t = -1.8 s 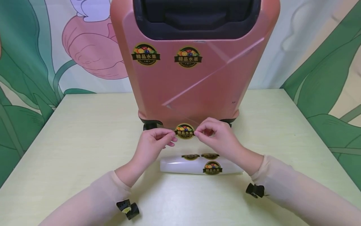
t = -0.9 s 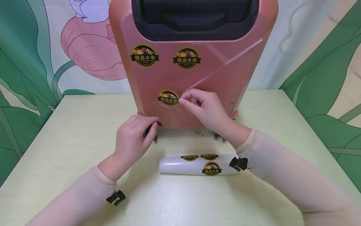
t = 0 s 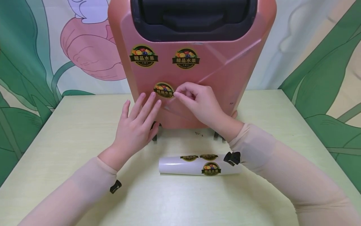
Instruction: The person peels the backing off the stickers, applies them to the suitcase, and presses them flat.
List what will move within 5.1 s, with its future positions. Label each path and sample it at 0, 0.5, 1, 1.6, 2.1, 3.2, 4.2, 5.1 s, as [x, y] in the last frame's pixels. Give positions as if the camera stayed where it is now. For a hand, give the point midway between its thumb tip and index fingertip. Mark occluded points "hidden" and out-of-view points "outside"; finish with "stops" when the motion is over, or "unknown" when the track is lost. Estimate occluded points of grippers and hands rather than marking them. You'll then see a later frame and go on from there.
left hand: [161, 113] [161, 110] [161, 108] [161, 108] [160, 105] [164, 103] [168, 115] [171, 103]
right hand: [176, 97] [175, 96] [175, 96] [179, 94] [197, 52] [195, 48] unknown

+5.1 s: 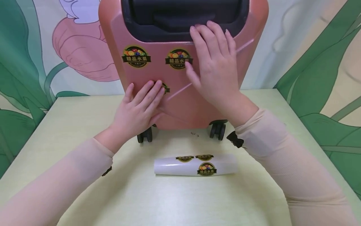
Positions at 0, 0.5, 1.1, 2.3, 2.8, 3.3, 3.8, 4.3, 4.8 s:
left hand: [166, 104] [177, 115] [170, 107] [154, 108] [156, 119] [162, 134] [166, 148] [173, 162] [185, 171]
right hand: [188, 50] [190, 50] [189, 49] [189, 49] [189, 51] [188, 84] [198, 136] [208, 161] [206, 157]

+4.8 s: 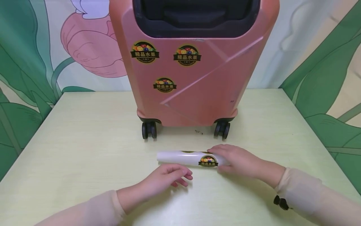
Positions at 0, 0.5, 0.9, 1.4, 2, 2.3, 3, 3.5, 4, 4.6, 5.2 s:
round black and gold fruit sticker: [208, 161] [201, 150] [198, 149] [196, 149] [194, 149] [194, 149] [200, 144] [201, 140] [202, 140] [202, 140] [203, 137]
curled white sticker backing sheet: [196, 159] [189, 143] [184, 145] [180, 151] [176, 151] [177, 152] [180, 150] [182, 143] [186, 146] [191, 163] [191, 163]
left hand: [189, 168] [194, 156] [192, 155] [193, 153] [195, 151] [194, 151] [194, 153] [194, 152] [193, 153] [194, 144] [193, 140]
right hand: [210, 155] [204, 148] [202, 145] [196, 153] [195, 152] [195, 151] [200, 144] [203, 137] [204, 135] [204, 137] [202, 144]

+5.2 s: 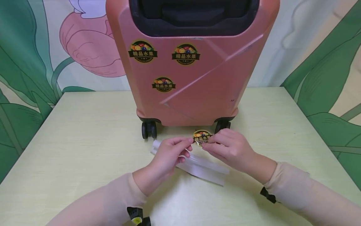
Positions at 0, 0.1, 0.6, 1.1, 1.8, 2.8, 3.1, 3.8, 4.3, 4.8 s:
round black and gold fruit sticker: [202, 137] [202, 136] [199, 130] [199, 123] [190, 108] [183, 103] stops
left hand: [193, 140] [193, 138] [190, 132] [189, 124] [177, 127] [177, 121] stops
right hand: [202, 144] [201, 144] [208, 131] [207, 128] [199, 114] [193, 109] [193, 108] [194, 107] [196, 107] [209, 74]

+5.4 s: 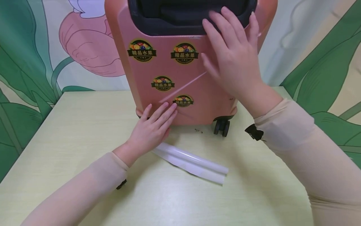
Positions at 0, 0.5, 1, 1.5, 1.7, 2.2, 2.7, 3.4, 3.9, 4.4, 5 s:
left hand: [174, 119] [174, 114] [173, 122] [176, 114] [175, 116] [180, 116] [180, 113] [182, 121] unknown

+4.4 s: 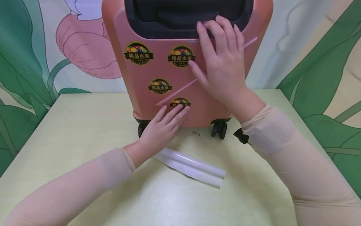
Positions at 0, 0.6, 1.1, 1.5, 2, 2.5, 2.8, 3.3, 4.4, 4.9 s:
left hand: [180, 119] [186, 117] [185, 114] [187, 118] [182, 115] [175, 115] [172, 118] [171, 120] [170, 132] [170, 136]

